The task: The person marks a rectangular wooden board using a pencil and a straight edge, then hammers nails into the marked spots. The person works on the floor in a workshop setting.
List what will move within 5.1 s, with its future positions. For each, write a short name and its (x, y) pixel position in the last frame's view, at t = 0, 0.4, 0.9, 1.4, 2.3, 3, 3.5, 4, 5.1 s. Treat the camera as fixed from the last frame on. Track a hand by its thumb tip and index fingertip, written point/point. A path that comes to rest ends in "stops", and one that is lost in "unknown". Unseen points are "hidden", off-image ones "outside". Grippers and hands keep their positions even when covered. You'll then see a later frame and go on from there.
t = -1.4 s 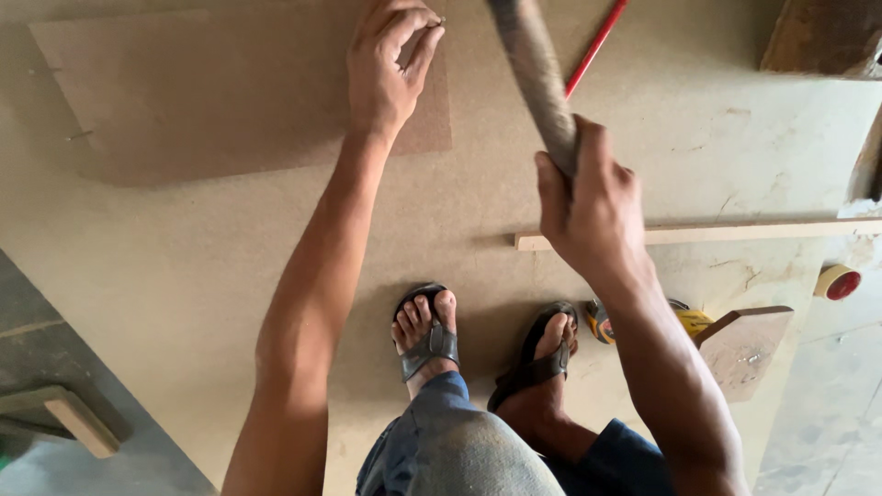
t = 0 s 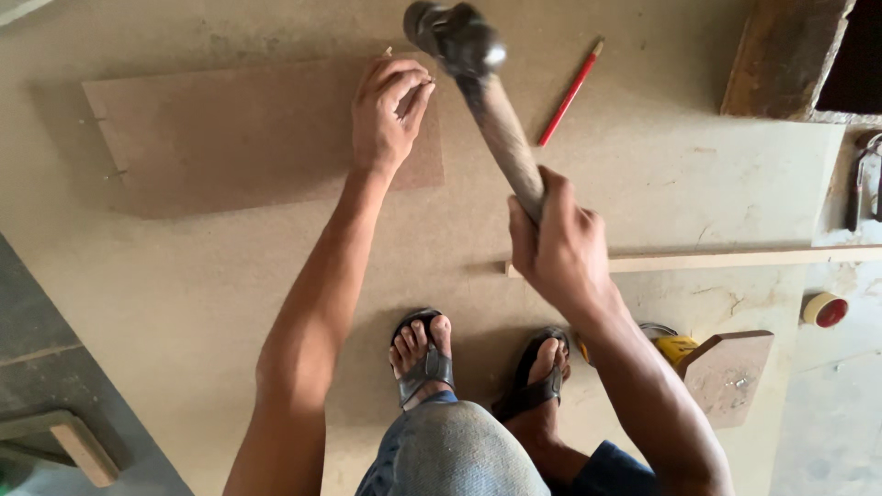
ball-peen hammer with wooden handle: (493, 113) (505, 121) (550, 154) (535, 150) (512, 105) (628, 128) (628, 128) (628, 128) (629, 153)
left hand: (429, 85)/(425, 79) (429, 83)/(424, 81) (429, 83)/(425, 82) (429, 84)/(425, 82) (429, 83)/(425, 82) (392, 120)/(399, 105) (393, 128)/(400, 107) (404, 129)/(409, 111) (440, 127)/(438, 123)
right hand: (514, 200)/(536, 174) (515, 201)/(537, 173) (519, 207)/(542, 191) (515, 206)/(536, 195) (520, 176)/(538, 170) unknown

